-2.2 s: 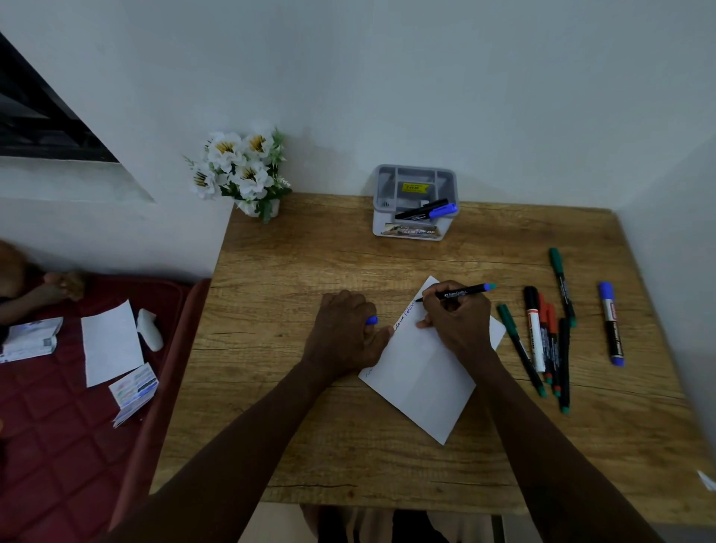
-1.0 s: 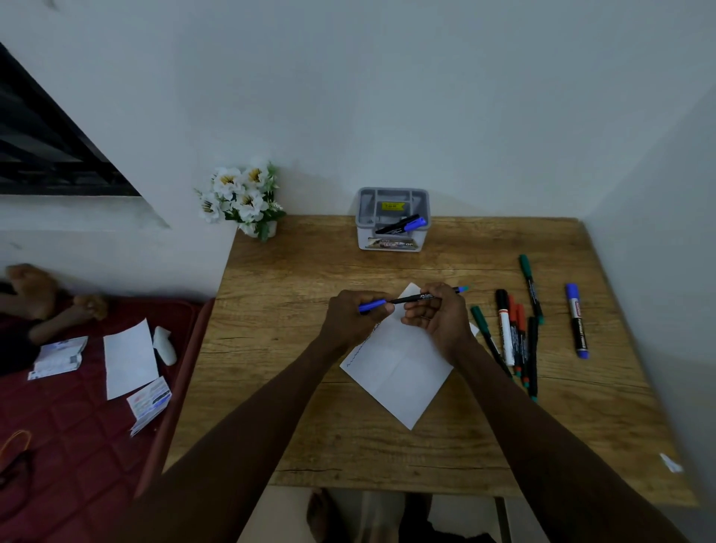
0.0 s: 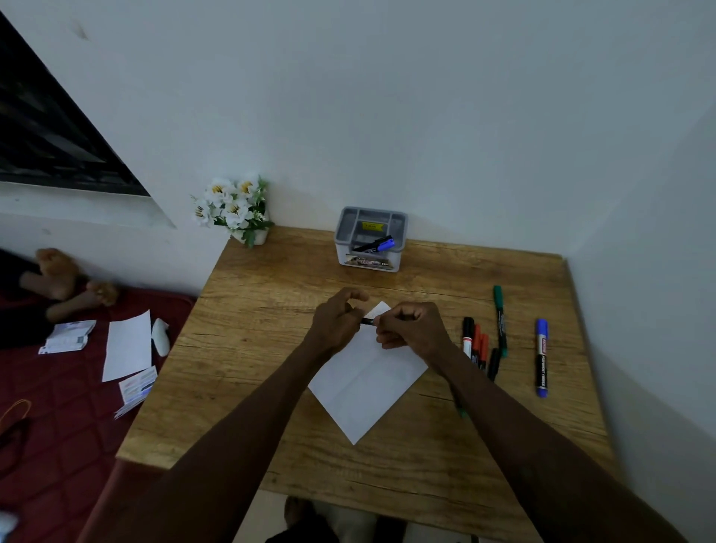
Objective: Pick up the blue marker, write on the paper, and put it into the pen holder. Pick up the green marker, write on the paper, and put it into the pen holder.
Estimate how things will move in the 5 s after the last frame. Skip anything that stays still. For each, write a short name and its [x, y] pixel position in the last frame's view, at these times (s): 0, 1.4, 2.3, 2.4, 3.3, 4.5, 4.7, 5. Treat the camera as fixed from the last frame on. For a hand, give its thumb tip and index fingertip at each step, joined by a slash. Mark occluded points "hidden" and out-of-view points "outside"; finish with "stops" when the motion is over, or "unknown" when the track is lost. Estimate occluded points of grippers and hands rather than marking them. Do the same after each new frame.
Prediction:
thin black marker with blue cap: [370, 321] [415, 221] [400, 220] [400, 224] [382, 246] stops
thin black marker with green cap: [500, 319] [500, 319] [500, 319] [500, 319] [501, 311] [374, 310] [396, 304] [408, 296]
left hand: [360, 307]/[366, 301] [355, 332]/[354, 314] [356, 330]/[355, 314] [357, 330]/[356, 314] [362, 329]/[365, 316] [342, 314]/[349, 310] [313, 302]/[316, 308] [332, 313]/[318, 318]
right hand: [381, 319]/[379, 320] [425, 216]/[422, 219] [393, 217]/[404, 221] [393, 218]/[408, 215] [494, 306]/[499, 308] [356, 300]/[366, 309] [374, 287]/[381, 291] [398, 281]/[385, 268]

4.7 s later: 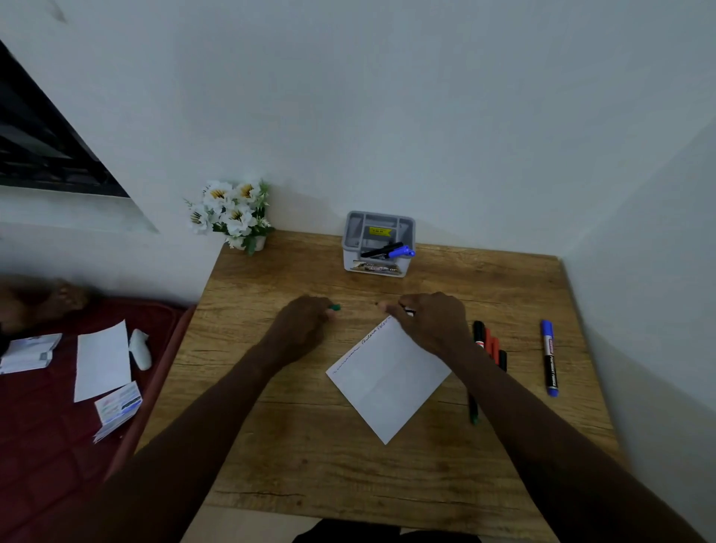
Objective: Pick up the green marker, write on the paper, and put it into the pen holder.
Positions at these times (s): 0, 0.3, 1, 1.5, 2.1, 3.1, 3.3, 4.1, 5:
thin black marker with green cap: [407, 310] [415, 301] [423, 303] [420, 302] [422, 301] [426, 300] [427, 300] [420, 297] [390, 316]
left hand: [324, 313]/[329, 319] [347, 323]/[330, 328] [360, 339]/[334, 322] [362, 340]/[336, 319] [362, 340]/[336, 321] [362, 340]/[336, 319] [363, 340]/[335, 319] [346, 315]/[337, 320] [368, 324]/[369, 311]
right hand: [390, 296]/[394, 299] [415, 289]/[400, 275] [406, 309]/[403, 308] [406, 310]/[402, 311] [407, 307]/[405, 309] [410, 303]/[409, 305] [410, 303]/[408, 306] [402, 299]/[411, 300] [400, 309]/[394, 313]

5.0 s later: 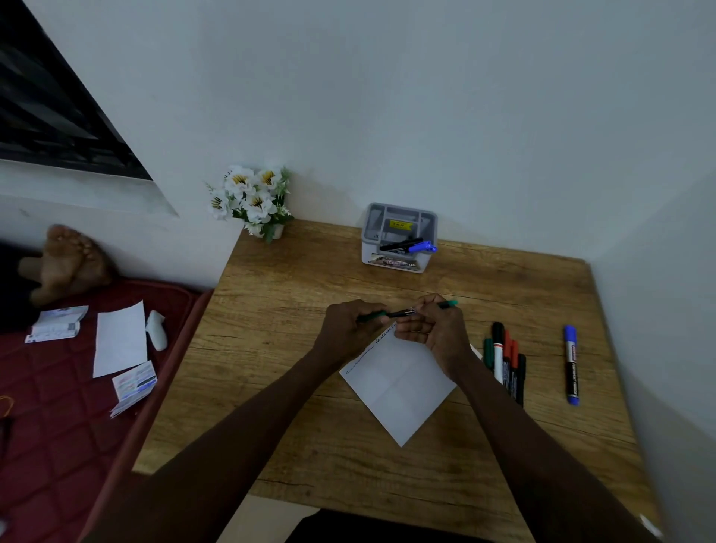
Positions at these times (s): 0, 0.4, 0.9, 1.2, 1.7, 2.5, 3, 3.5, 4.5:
thin black marker with green cap: [409, 312] [417, 323] [432, 310] [429, 315] [418, 307] [508, 179] [494, 174] [447, 170] [430, 178]
left hand: [384, 318]/[386, 306] [389, 323]/[391, 312] [400, 316]/[405, 307] [402, 321]/[407, 304] [385, 296]/[392, 256] [389, 338]/[396, 305] stops
right hand: [417, 305]/[412, 309] [416, 309]/[412, 313] [417, 305]/[414, 309] [417, 311]/[417, 313] [404, 315]/[403, 309] [474, 222]/[524, 197] [484, 217]/[527, 204] [447, 214]/[468, 185] [421, 258]/[429, 238]

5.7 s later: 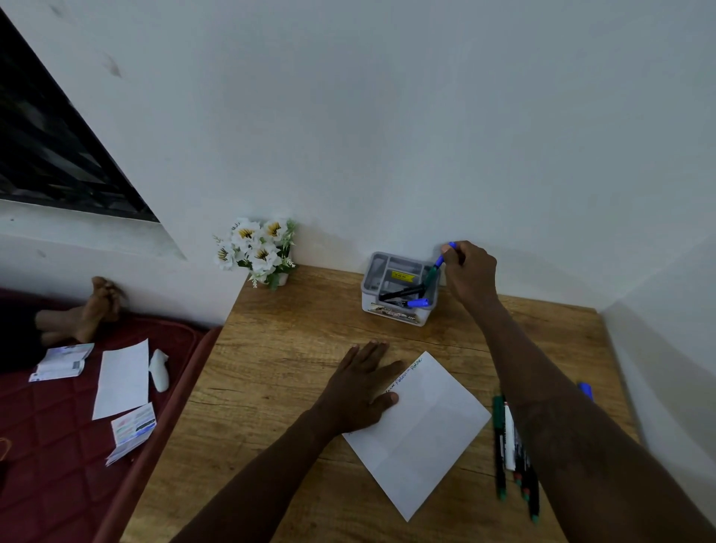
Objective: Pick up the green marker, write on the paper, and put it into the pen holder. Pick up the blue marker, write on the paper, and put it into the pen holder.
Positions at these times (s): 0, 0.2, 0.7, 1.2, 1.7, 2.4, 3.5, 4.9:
thin black marker with blue cap: [436, 266] [427, 273] stops
thin black marker with green cap: [427, 283] [427, 283] [427, 283] [428, 300] [420, 294] [432, 270] stops
thick blue marker with white label: [586, 393] [586, 393] [586, 393] [586, 393] [586, 393] [586, 393] [586, 393] [655, 464]
right hand: [448, 249]/[448, 265] [434, 253]/[437, 272] [450, 275]/[445, 271] [434, 280]/[442, 276] [442, 293]/[437, 276] [435, 265]/[437, 263] [469, 332]/[482, 337] [582, 425]/[595, 422]

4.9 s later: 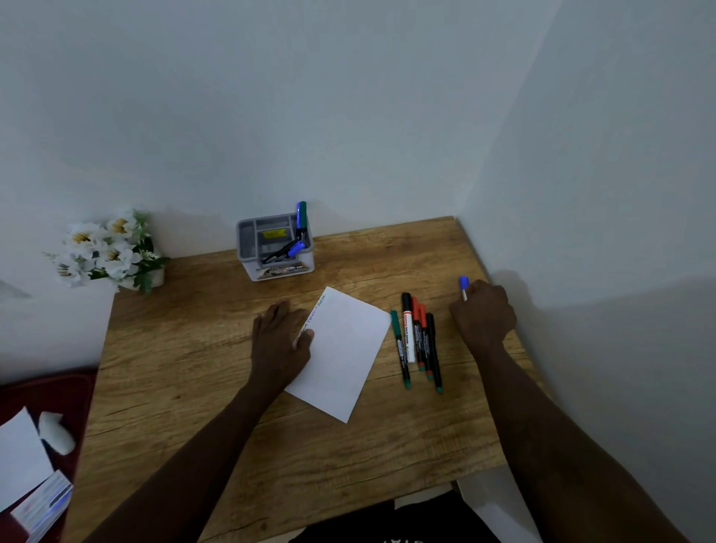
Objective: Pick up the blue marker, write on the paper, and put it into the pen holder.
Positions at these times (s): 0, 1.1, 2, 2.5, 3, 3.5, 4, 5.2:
thick blue marker with white label: [465, 296] [279, 328] [302, 354] [289, 367] [294, 368] [296, 363] [296, 359] [301, 349]
left hand: [306, 330]/[301, 311] [253, 340]/[263, 333] [279, 359]/[255, 348] [283, 362]/[255, 345] stops
right hand: [457, 306]/[466, 301] [274, 325]/[292, 332] [298, 353]/[293, 356] [287, 376]/[288, 371] [291, 379]/[296, 365] [296, 369]/[300, 361] [298, 363]/[303, 364] [300, 355]/[305, 356]

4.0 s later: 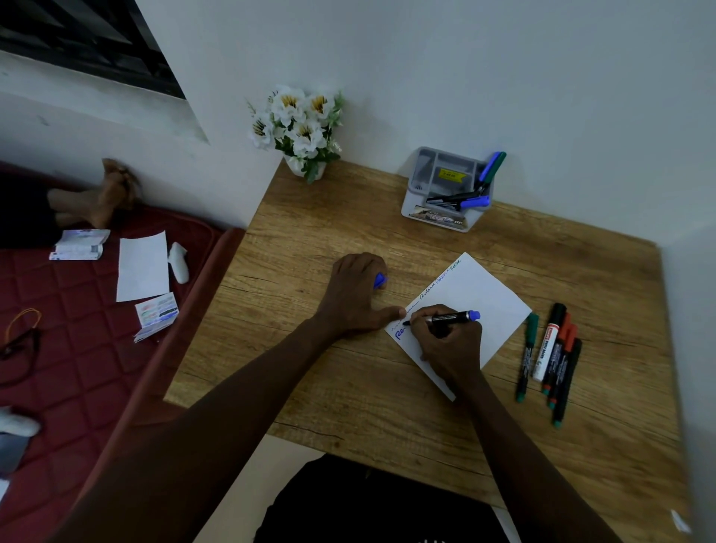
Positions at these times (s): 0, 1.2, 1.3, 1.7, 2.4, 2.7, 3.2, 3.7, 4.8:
thick blue marker with white label: [444, 319] [450, 313] [452, 313] [457, 309] [429, 282] [432, 283] [426, 279] [436, 292] [482, 129]
left hand: [406, 310]/[382, 278] [407, 311]/[382, 276] [407, 310]/[383, 276] [406, 311]/[383, 276] [394, 291]/[389, 279] [393, 296]/[395, 284] [398, 282]/[394, 279] [412, 278]/[420, 264] [421, 295]/[427, 266]
right hand: [418, 317]/[423, 321] [423, 311]/[426, 314] [424, 311]/[427, 314] [429, 305]/[431, 308] [441, 275]/[428, 278] [439, 278]/[431, 282] [432, 276]/[427, 276] [435, 286]/[432, 287] [487, 125]/[503, 111]

